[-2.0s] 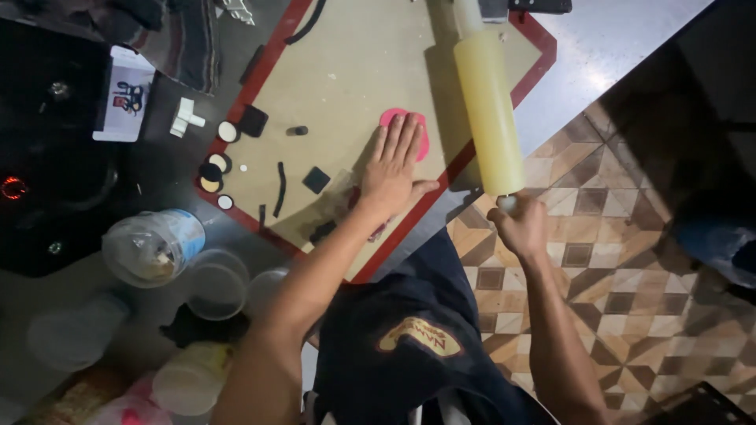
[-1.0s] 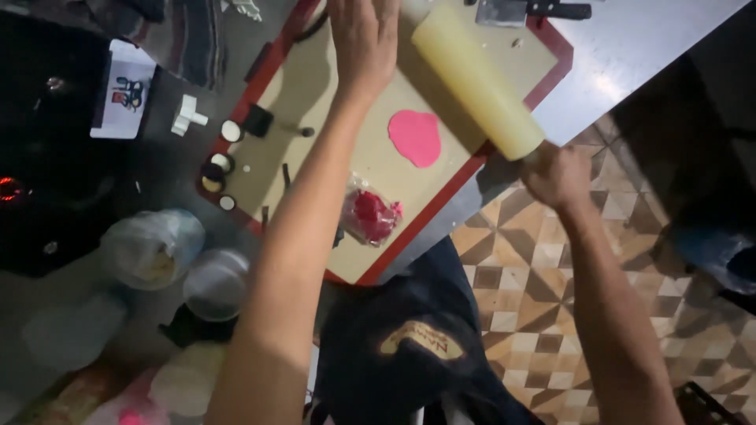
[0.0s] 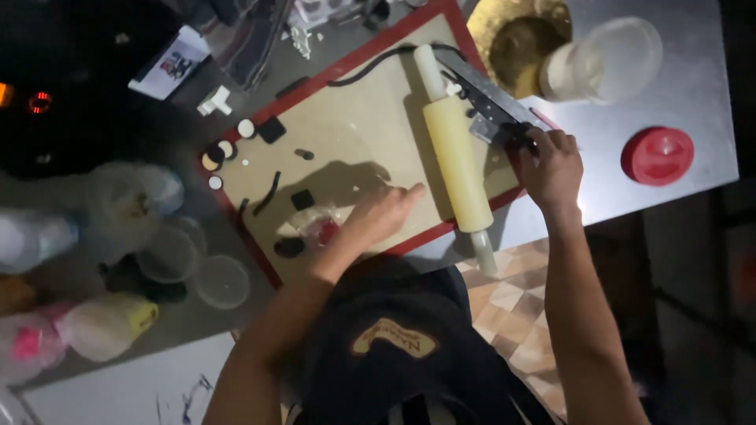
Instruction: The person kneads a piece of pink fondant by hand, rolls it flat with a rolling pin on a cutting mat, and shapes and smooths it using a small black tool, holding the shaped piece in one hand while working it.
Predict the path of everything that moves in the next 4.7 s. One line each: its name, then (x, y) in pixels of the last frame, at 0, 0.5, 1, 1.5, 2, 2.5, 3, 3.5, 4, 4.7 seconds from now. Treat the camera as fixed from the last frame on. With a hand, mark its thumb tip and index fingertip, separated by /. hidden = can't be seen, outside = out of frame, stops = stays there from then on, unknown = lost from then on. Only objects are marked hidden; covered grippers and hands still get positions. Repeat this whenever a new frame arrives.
small black square piece: (302, 199) (302, 199) (302, 199) (302, 199) (302, 199) (299, 187) (334, 177) (396, 127) (427, 131) (409, 138)
left hand: (402, 201)/(415, 188) (361, 187)/(354, 167) (391, 206)/(374, 167) (233, 168)/(230, 179) (304, 194)/(295, 176) (308, 192)/(298, 182) (324, 185)/(329, 173) (364, 132)/(391, 126) (398, 130)/(427, 118) (380, 136)/(413, 129)
right hand: (526, 150)/(532, 135) (512, 149)/(508, 131) (517, 143)/(521, 132) (441, 166)/(445, 165) (385, 182)/(385, 176) (456, 184)/(460, 178) outside outside (428, 197)/(430, 132) (417, 210)/(409, 144)

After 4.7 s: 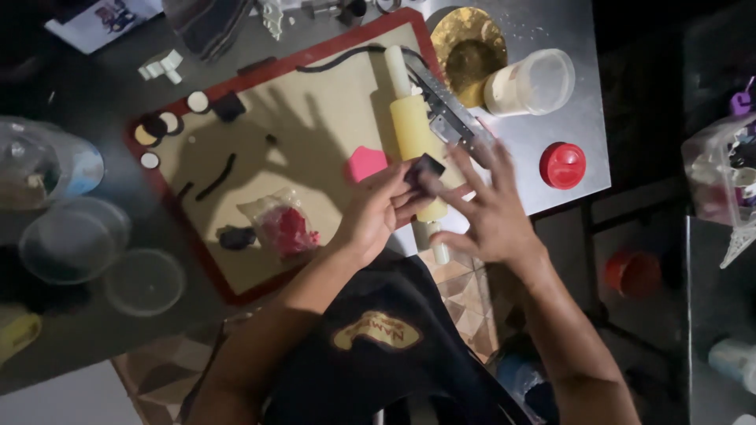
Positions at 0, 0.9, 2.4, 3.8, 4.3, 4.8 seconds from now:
small black square piece: (424, 172) (405, 151) (419, 166) (414, 173) (409, 169) (400, 169)
left hand: (396, 167)/(421, 165) (353, 147)/(395, 148) (357, 158)/(420, 154) (360, 160)/(416, 159) (356, 157)/(412, 158) (379, 163)/(408, 153)
right hand: (427, 239)/(425, 178) (547, 19)/outside (432, 230)/(424, 163) (423, 229)/(427, 160) (418, 236)/(409, 175) (470, 244)/(457, 175)

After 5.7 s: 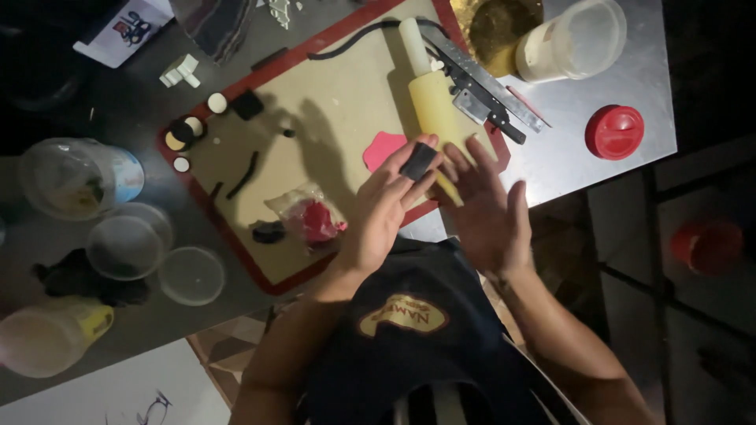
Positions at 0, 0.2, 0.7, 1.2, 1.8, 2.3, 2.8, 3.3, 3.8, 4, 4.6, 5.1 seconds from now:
flat pink fondant piece: (383, 151) (383, 151) (383, 151) (383, 151) (383, 151) (383, 151) (383, 151) (383, 151) (368, 164) (360, 160) (382, 180) (398, 160)
small black square piece: (418, 162) (433, 177) (424, 182) (391, 176) (324, 174) (377, 165) (349, 153) (330, 160) (336, 153) (338, 151) (330, 139) (330, 139)
left hand: (403, 176)/(422, 139) (418, 204)/(428, 147) (370, 218)/(378, 153) (340, 173)/(391, 142) (297, 161)/(338, 154) (390, 164)/(383, 136) (356, 141)/(359, 131) (340, 155)/(332, 135) (344, 154)/(339, 136) (346, 158)/(343, 133) (382, 192)/(378, 187) (384, 174)/(384, 166)
right hand: (515, 187)/(466, 145) (517, 156)/(428, 128) (536, 162)/(434, 121) (471, 234)/(454, 132) (421, 259)/(420, 214) (412, 302)/(403, 278) (373, 200)/(389, 158) (393, 164)/(391, 133) (392, 159)/(396, 146) (384, 162)/(386, 159) (403, 185)/(408, 171) (408, 178)/(421, 161)

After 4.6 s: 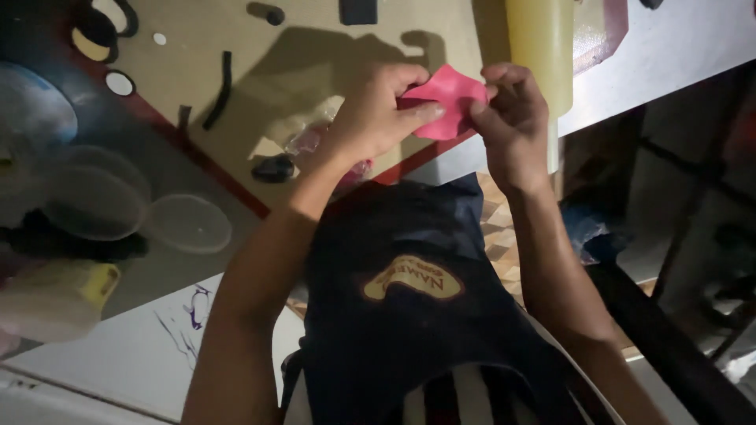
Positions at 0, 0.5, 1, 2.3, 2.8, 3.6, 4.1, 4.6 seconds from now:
flat pink fondant piece: (445, 103) (473, 72) (554, 84) (446, 214) (400, 184) (514, 209) (395, 167) hidden
left hand: (442, 113)/(434, 100) (449, 91)/(449, 75) (439, 259)/(438, 228) (364, 251)/(365, 228) (314, 119)/(450, 82) (388, 144)/(537, 86) (308, 108)/(477, 65) (343, 123)/(473, 66)
right hand: (477, 102)/(487, 78) (487, 91)/(511, 59) (709, 43)/outside (468, 221)/(442, 206) (451, 288)/(488, 190) (367, 277)/(359, 118) (397, 165)/outside (440, 96)/outside

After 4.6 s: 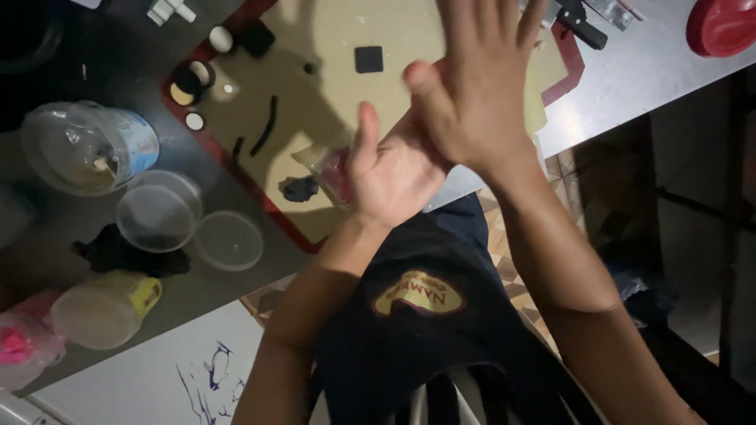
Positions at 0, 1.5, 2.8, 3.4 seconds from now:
flat pink fondant piece: hidden (455, 125) (355, 134) (357, 133)
small black square piece: (369, 59) (369, 59) (394, 66) (402, 93)
left hand: (350, 107)/(451, 71) (382, 112)/(424, 94) (303, 144)/(349, 122) (309, 143)/(341, 122)
right hand: (413, 67)/outside (490, 112)/(475, 108) (392, 76)/(387, 50) (392, 94)/(392, 70)

